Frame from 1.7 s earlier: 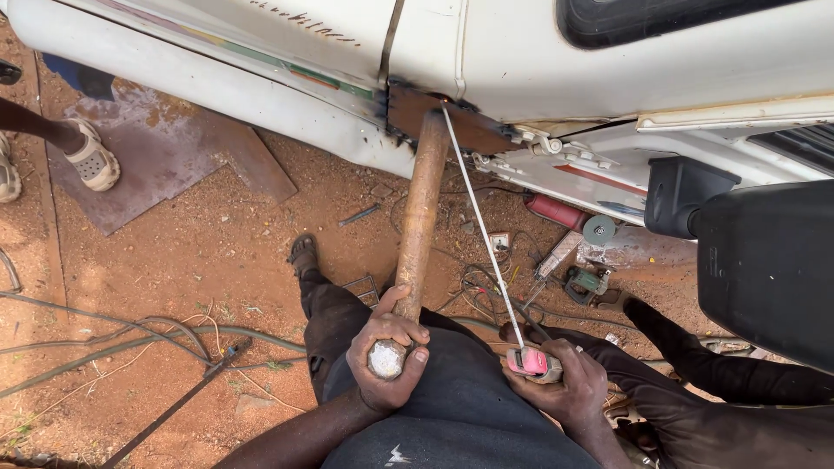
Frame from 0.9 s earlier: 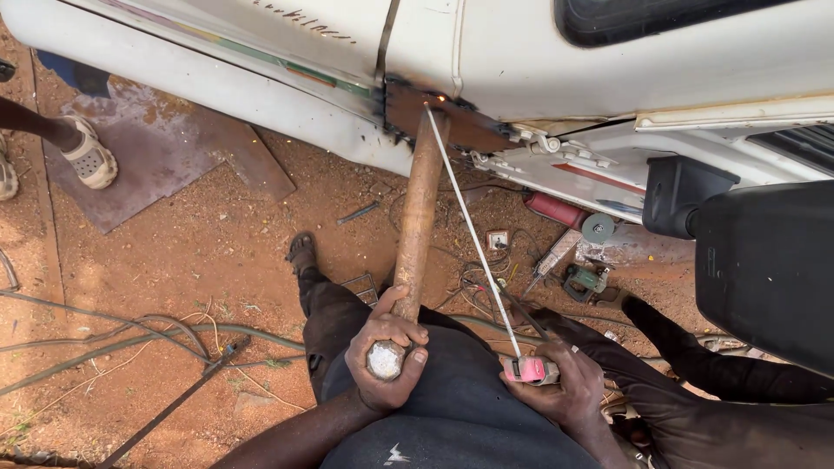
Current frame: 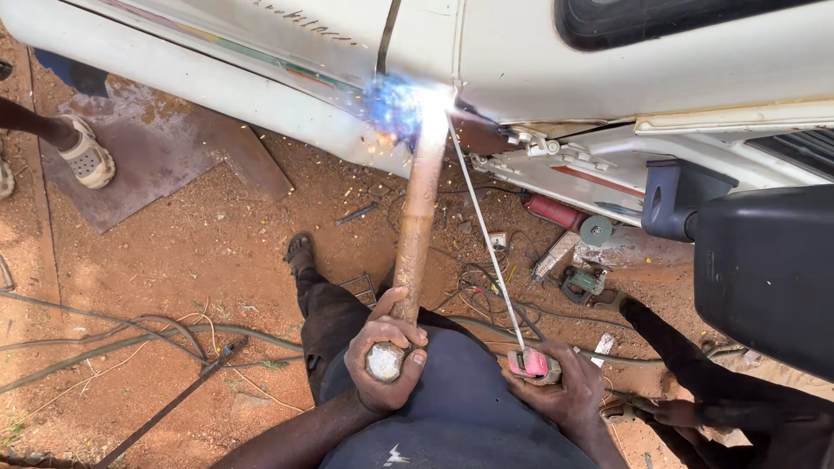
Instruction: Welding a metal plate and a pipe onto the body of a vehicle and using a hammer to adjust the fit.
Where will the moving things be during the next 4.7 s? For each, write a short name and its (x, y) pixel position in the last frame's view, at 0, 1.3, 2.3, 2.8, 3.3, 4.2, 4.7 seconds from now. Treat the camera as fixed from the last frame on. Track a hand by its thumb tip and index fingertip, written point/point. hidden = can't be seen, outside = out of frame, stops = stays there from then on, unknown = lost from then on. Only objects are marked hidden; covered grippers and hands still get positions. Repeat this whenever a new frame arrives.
sledge hammer with wooden handle: (413, 251) (410, 255) (412, 256) (392, 253) (382, 264) (397, 249) (398, 249)
pink electrode holder with welding rod: (532, 365) (529, 371) (529, 376) (537, 381) (534, 381) (524, 349) (518, 352)
left hand: (417, 348)/(404, 340) (418, 349)/(402, 340) (419, 350)/(403, 344) (391, 339)/(377, 334) (372, 348)/(361, 345) (375, 335)/(366, 331) (376, 335)/(368, 333)
right hand: (508, 373)/(539, 349) (504, 376)/(535, 355) (503, 377)/(536, 356) (506, 389)/(541, 367) (500, 390)/(541, 368) (498, 360)/(536, 337) (494, 358)/(530, 341)

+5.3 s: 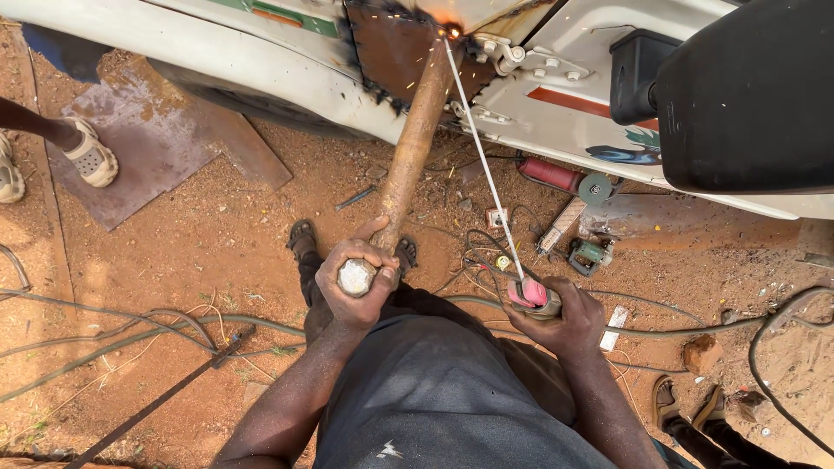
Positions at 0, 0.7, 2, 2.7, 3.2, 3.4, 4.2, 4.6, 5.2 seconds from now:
sledge hammer with wooden handle: (404, 172) (406, 173) (406, 175) (403, 176) (404, 174) (406, 174) (408, 196) (344, 156) (347, 214)
pink electrode holder with welding rod: (532, 296) (534, 291) (537, 289) (535, 291) (538, 297) (533, 299) (549, 306) (560, 322) (545, 317)
left hand: (384, 263)/(376, 260) (387, 262)/(379, 260) (386, 263)/(378, 262) (383, 264)/(374, 260) (384, 263)/(375, 261) (385, 264)/(377, 262) (375, 272)/(369, 270) (302, 243)/(295, 238) (293, 267)/(286, 262)
right hand: (509, 304)/(543, 281) (510, 300)/(546, 278) (516, 300)/(551, 278) (511, 303)/(546, 281) (511, 303)/(550, 279) (508, 307)/(543, 284) (518, 318)/(551, 288) (528, 325)/(561, 304) (516, 323)/(548, 298)

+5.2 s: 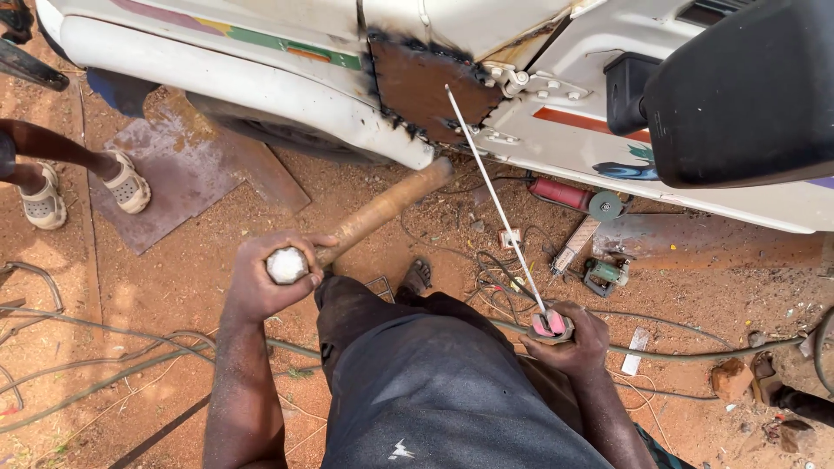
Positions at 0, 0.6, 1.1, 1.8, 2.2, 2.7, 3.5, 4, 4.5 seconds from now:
sledge hammer with wooden handle: (365, 220) (311, 155) (315, 147) stops
pink electrode holder with welding rod: (550, 326) (492, 288) (485, 250) (482, 230) (484, 226) (482, 225) (485, 224) (486, 229) (481, 232)
left hand: (314, 268)/(308, 262) (290, 227)/(278, 222) (309, 231)/(296, 227) stops
right hand: (522, 332)/(552, 307) (460, 306)/(491, 276) (465, 270)/(496, 237) (466, 247)/(491, 213) (466, 245)/(496, 213) (467, 245)/(495, 213) (469, 241)/(495, 213) (469, 245)/(496, 217) (467, 245)/(494, 220)

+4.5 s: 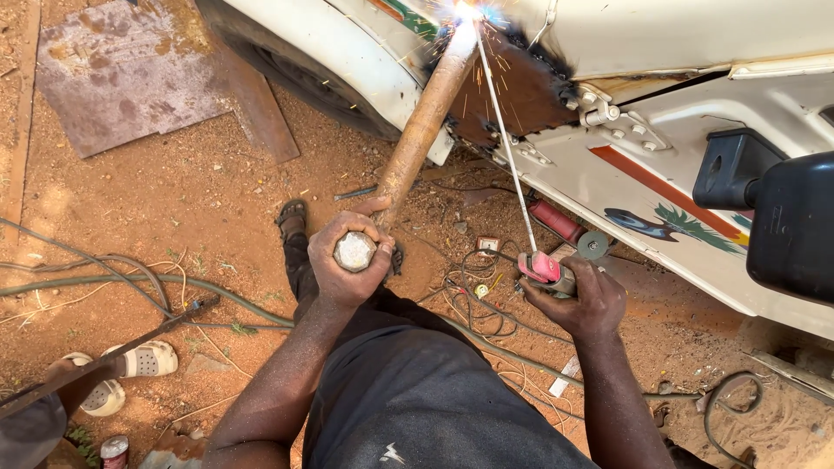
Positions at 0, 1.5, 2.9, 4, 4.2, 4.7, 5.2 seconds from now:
sledge hammer with wooden handle: (410, 151) (407, 155) (408, 155) (396, 164) (403, 205) (336, 116) (330, 187)
pink electrode holder with welding rod: (543, 271) (538, 272) (539, 275) (509, 308) (495, 306) (484, 295) (407, 249)
left hand: (384, 243)/(375, 237) (382, 244)/(371, 240) (380, 245)/(371, 240) (366, 227)/(359, 219) (362, 257)/(368, 234) (282, 169)/(282, 143) (273, 205)/(308, 205)
right hand: (523, 279)/(561, 264) (519, 280)/(555, 264) (517, 283)/(552, 267) (496, 328)/(522, 306) (484, 334)/(510, 308) (461, 312)/(498, 305) (416, 255)/(397, 251)

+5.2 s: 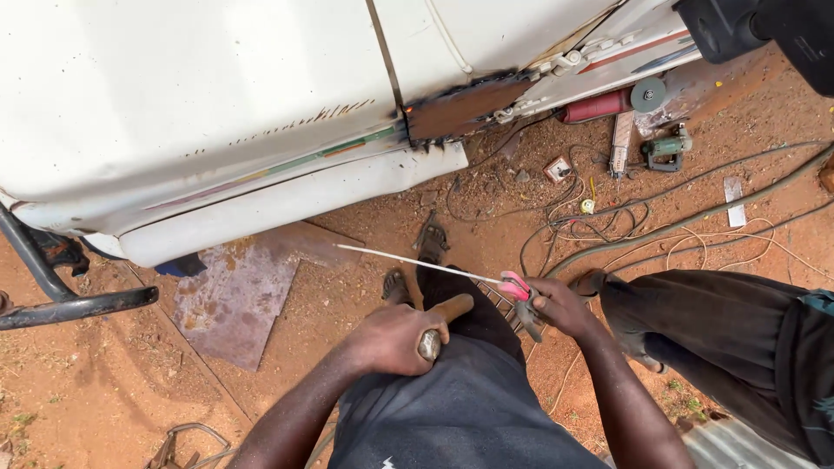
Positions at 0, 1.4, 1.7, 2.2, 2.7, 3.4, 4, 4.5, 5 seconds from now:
sledge hammer with wooden handle: (442, 317) (420, 381) (402, 437) (480, 258) (462, 200) (460, 204) (457, 203) (457, 211) (466, 205)
pink electrode holder with welding rod: (519, 294) (396, 321) (371, 303) (336, 348) (341, 341) (327, 352) (329, 350) (327, 350) (321, 353)
left hand: (424, 364)/(441, 340) (380, 427)/(387, 376) (373, 337)/(378, 333) (317, 357)/(330, 336) (327, 351)/(340, 333) (321, 359)/(334, 342) (322, 359)/(338, 349) (328, 358)/(340, 352) (319, 362)/(332, 353)
right hand: (532, 298)/(510, 297) (379, 349)/(395, 339) (366, 419)/(384, 396) (444, 240)/(467, 224) (428, 205)/(451, 184) (433, 200)/(453, 185) (429, 202)/(446, 186) (432, 195)/(448, 187) (439, 200)/(456, 186)

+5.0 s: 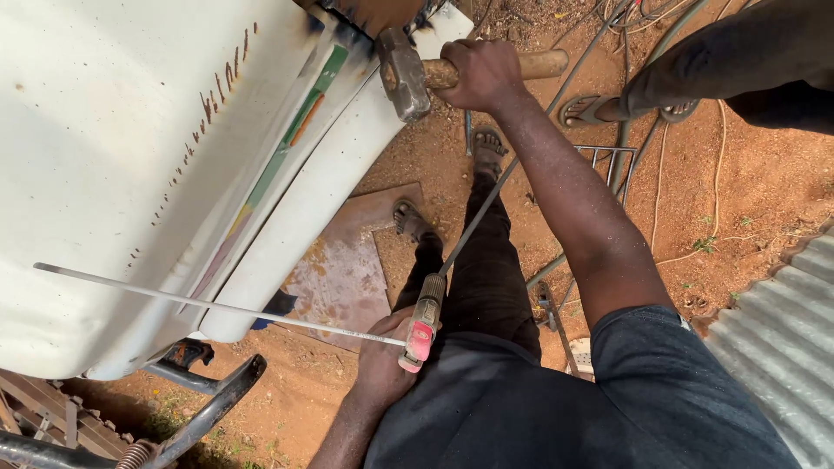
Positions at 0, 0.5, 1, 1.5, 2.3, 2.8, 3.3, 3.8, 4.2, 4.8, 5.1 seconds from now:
sledge hammer with wooden handle: (463, 72) (481, 81) (503, 37) (496, 25) (622, 129) (617, 211) (681, 266) stops
pink electrode holder with welding rod: (422, 327) (422, 341) (445, 368) (459, 362) (443, 352) (437, 326) (461, 315) (537, 321) (554, 355) (530, 302) (524, 301)
left hand: (426, 336)/(432, 321) (428, 340)/(435, 325) (456, 367)/(444, 348) (460, 362)/(448, 364) (451, 357)/(445, 341) (439, 328)/(438, 317) (457, 328)/(462, 313) (503, 325)/(506, 305) (523, 300)/(521, 282) (495, 312)/(520, 279) (521, 337)/(525, 283)
right hand: (440, 88)/(446, 58) (438, 87)/(451, 57) (447, 81)/(456, 50) (440, 78)/(455, 50) (534, 176)/(549, 178) (555, 233)/(564, 238) (523, 244)/(527, 233) (501, 339)/(536, 287) (543, 386)/(526, 343) (501, 309)/(523, 287) (481, 300)/(518, 286)

